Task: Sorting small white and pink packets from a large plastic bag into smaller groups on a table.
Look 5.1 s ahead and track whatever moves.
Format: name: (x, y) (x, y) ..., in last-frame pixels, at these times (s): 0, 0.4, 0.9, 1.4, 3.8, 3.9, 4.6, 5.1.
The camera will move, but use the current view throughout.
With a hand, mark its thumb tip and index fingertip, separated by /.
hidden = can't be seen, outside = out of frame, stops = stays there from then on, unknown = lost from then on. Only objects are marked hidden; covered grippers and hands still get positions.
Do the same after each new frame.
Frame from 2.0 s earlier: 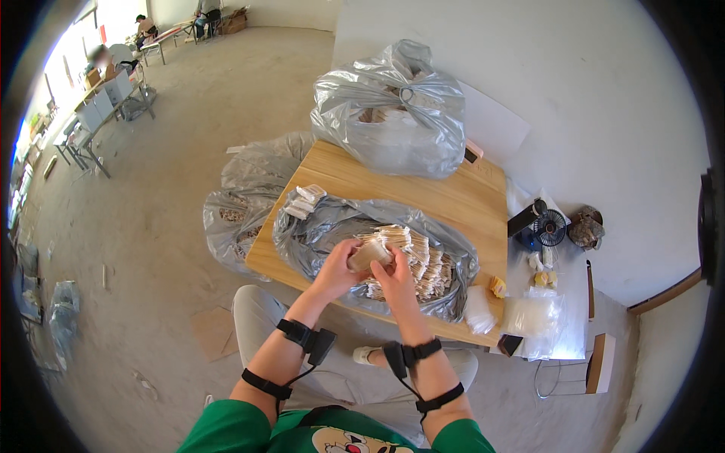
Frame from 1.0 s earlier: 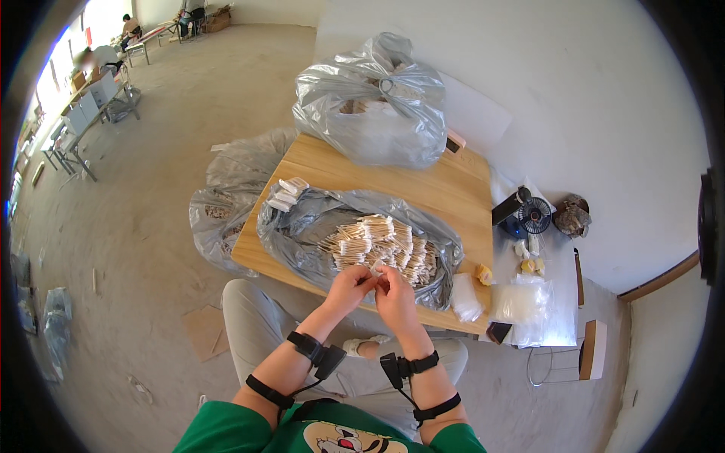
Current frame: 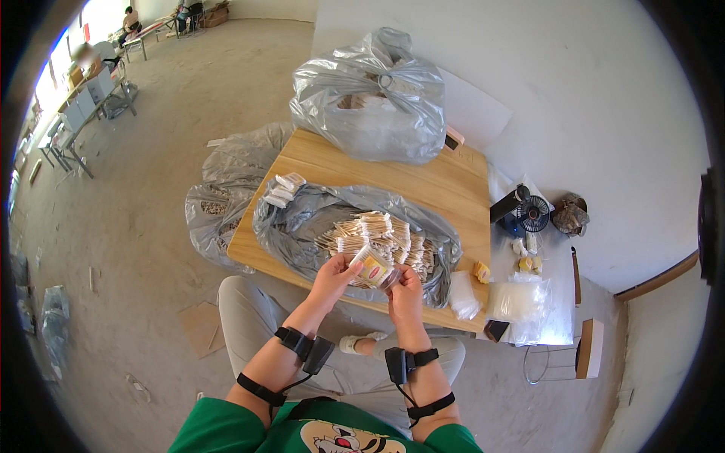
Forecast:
clear cotton swab packet: (373, 268) (364, 264) (361, 254) (363, 268) hidden hidden hidden hidden
yellow paper label: (373, 270) (368, 267) (363, 263) (364, 269) (309, 234) (308, 234) (334, 225) (426, 279)
left hand: (361, 264)/(355, 261) (366, 266)/(359, 264) (353, 246)/(351, 249) (352, 250)/(348, 259) (303, 231)/(300, 233) (307, 231)/(302, 226) (328, 225)/(327, 223) (404, 287)/(413, 280)
right hand: (390, 276)/(390, 268) (375, 257)/(375, 256) (382, 248)/(381, 246) (383, 254)/(380, 259) (468, 301)/(479, 298) (461, 296)/(475, 286) (454, 289)/(463, 282) (434, 279)/(430, 278)

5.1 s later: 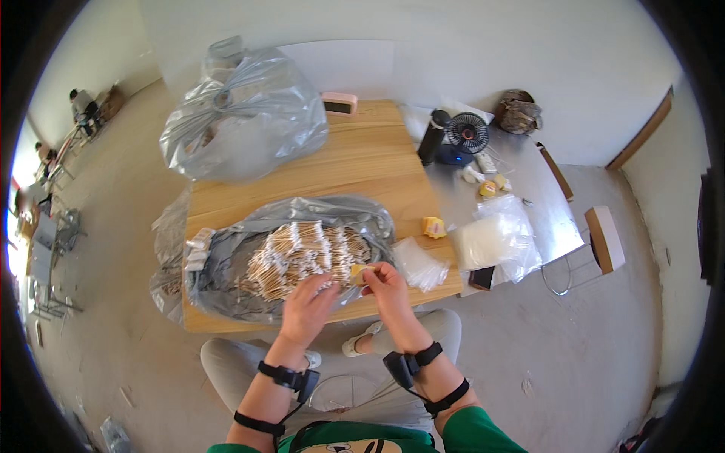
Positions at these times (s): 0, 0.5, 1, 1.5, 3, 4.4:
clear cotton swab packet: (204, 237) (204, 237) (209, 238) (218, 239) (214, 277) (214, 277)
yellow paper label: (360, 273) (431, 224) (436, 226) hidden hidden hidden
yellow paper label: hidden hidden hidden (212, 241) (215, 277) (215, 277)
left hand: (332, 296)/(336, 286) (194, 266)/(190, 258) (220, 242)/(196, 230) (225, 257)/(215, 238) (316, 303)/(314, 307) (312, 306)/(310, 308)
right hand: (368, 269)/(365, 269) (441, 220)/(447, 217) (441, 231)/(448, 223) (431, 268)/(434, 262) (319, 307)/(314, 296) (316, 308)/(309, 292)

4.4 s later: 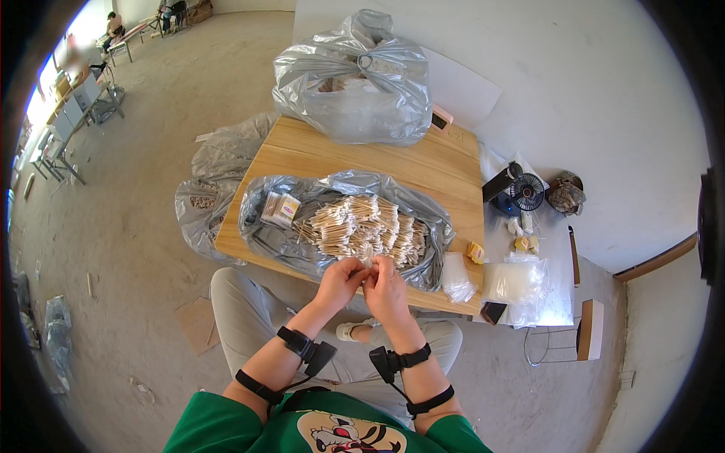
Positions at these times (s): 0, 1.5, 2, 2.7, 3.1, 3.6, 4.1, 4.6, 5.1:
clear cotton swab packet: (288, 208) (349, 251) (347, 241) (347, 253) (327, 238) (339, 237) (356, 249) (363, 261) (406, 270)
yellow paper label: (289, 208) hidden (347, 242) (348, 254) (329, 239) (340, 237) (370, 253) (487, 260) (483, 249)
left hand: (367, 273)/(363, 274) (352, 250)/(351, 245) (335, 216)/(338, 219) (341, 236)/(332, 248) (307, 222)/(302, 236) (326, 218)/(321, 225) (346, 230)/(341, 235) (352, 239)/(348, 249) (397, 248)/(393, 256)
right hand: (372, 276)/(377, 259) (364, 243)/(362, 244) (362, 239)/(361, 238) (366, 241)/(366, 246) (380, 228)/(379, 236) (363, 241)/(353, 241) (377, 257)/(377, 256) (483, 259)/(485, 257) (481, 251)/(489, 249)

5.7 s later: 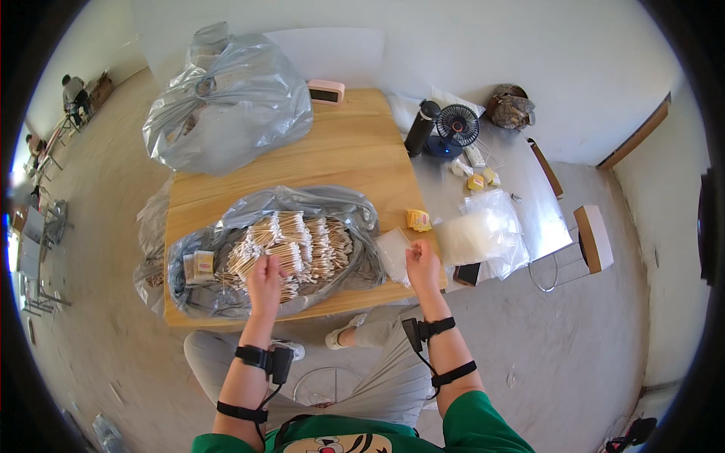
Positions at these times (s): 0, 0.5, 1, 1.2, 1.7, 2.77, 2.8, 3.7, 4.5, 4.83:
clear cotton swab packet: (203, 265) (203, 265) (204, 261) (239, 272) (288, 278) (300, 297) (299, 296) (273, 280) (253, 270) (264, 280)
left hand: (275, 259)/(279, 265) (200, 271)/(190, 270) (206, 268)/(198, 269) (240, 279)/(234, 276) (270, 293)/(278, 301) (292, 305)/(288, 305) (292, 306)/(289, 306) (268, 286)/(264, 278) (228, 265)/(231, 269) (240, 269)/(245, 278)
right hand: (407, 253)/(413, 247) (380, 259)/(385, 238) (357, 250)/(366, 231) (280, 278)/(281, 260) (291, 271)/(293, 262) (309, 299)/(304, 290) (311, 300)/(304, 290) (280, 273)/(279, 268) (274, 260)/(270, 265) (276, 265)/(278, 272)

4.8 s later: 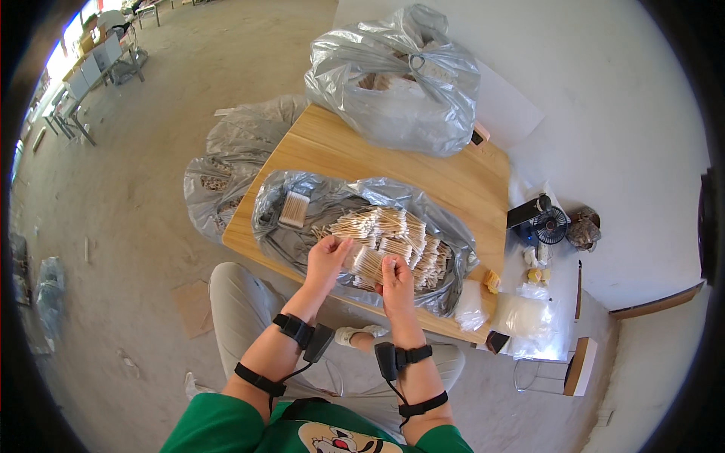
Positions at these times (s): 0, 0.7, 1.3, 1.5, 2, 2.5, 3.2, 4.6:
clear cotton swab packet: (364, 260) (311, 224) (337, 235) (341, 256) (412, 302) (465, 297) (467, 292) hidden
clear cotton swab packet: (294, 208) (294, 208) (294, 208) (294, 208) (294, 208) (294, 208) (293, 207) (381, 304)
yellow paper label: hidden (312, 224) (380, 265) (419, 279) (490, 279) (493, 283) hidden hidden
left hand: (349, 238)/(346, 248) (295, 205)/(289, 216) (322, 219)/(316, 228) (327, 236)/(326, 248) (403, 278)/(398, 287) (470, 283)/(463, 285) (302, 220)/(290, 201) (380, 297)/(376, 303)
right hand: (390, 257)/(383, 262) (375, 226)/(390, 219) (381, 266)/(386, 262) (425, 286)/(426, 278) (497, 282)/(496, 280) (493, 291)/(492, 290) (459, 303)/(473, 291) (387, 307)/(397, 294)

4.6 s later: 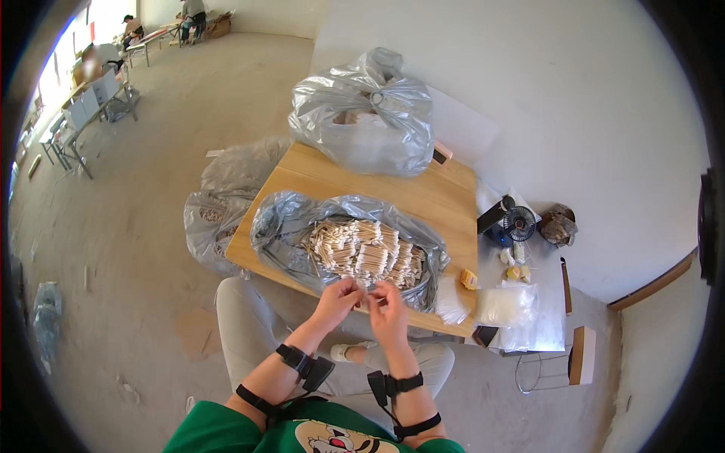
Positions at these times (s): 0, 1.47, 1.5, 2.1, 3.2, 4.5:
clear cotton swab packet: (365, 296) (372, 284) (372, 282) (365, 282) (323, 253) (289, 260)
yellow paper label: hidden (369, 283) (368, 281) (366, 288) (349, 255) (307, 230)
left hand: (364, 290)/(361, 296) (360, 278)/(357, 277) (360, 278)/(357, 276) (361, 272)/(355, 274) (302, 238)/(301, 250) (274, 247)/(276, 260)
right hand: (371, 299)/(378, 286) (389, 292)/(390, 284) (391, 291)/(391, 283) (377, 269)/(374, 272) (363, 240)/(362, 250) (315, 230)/(310, 226)

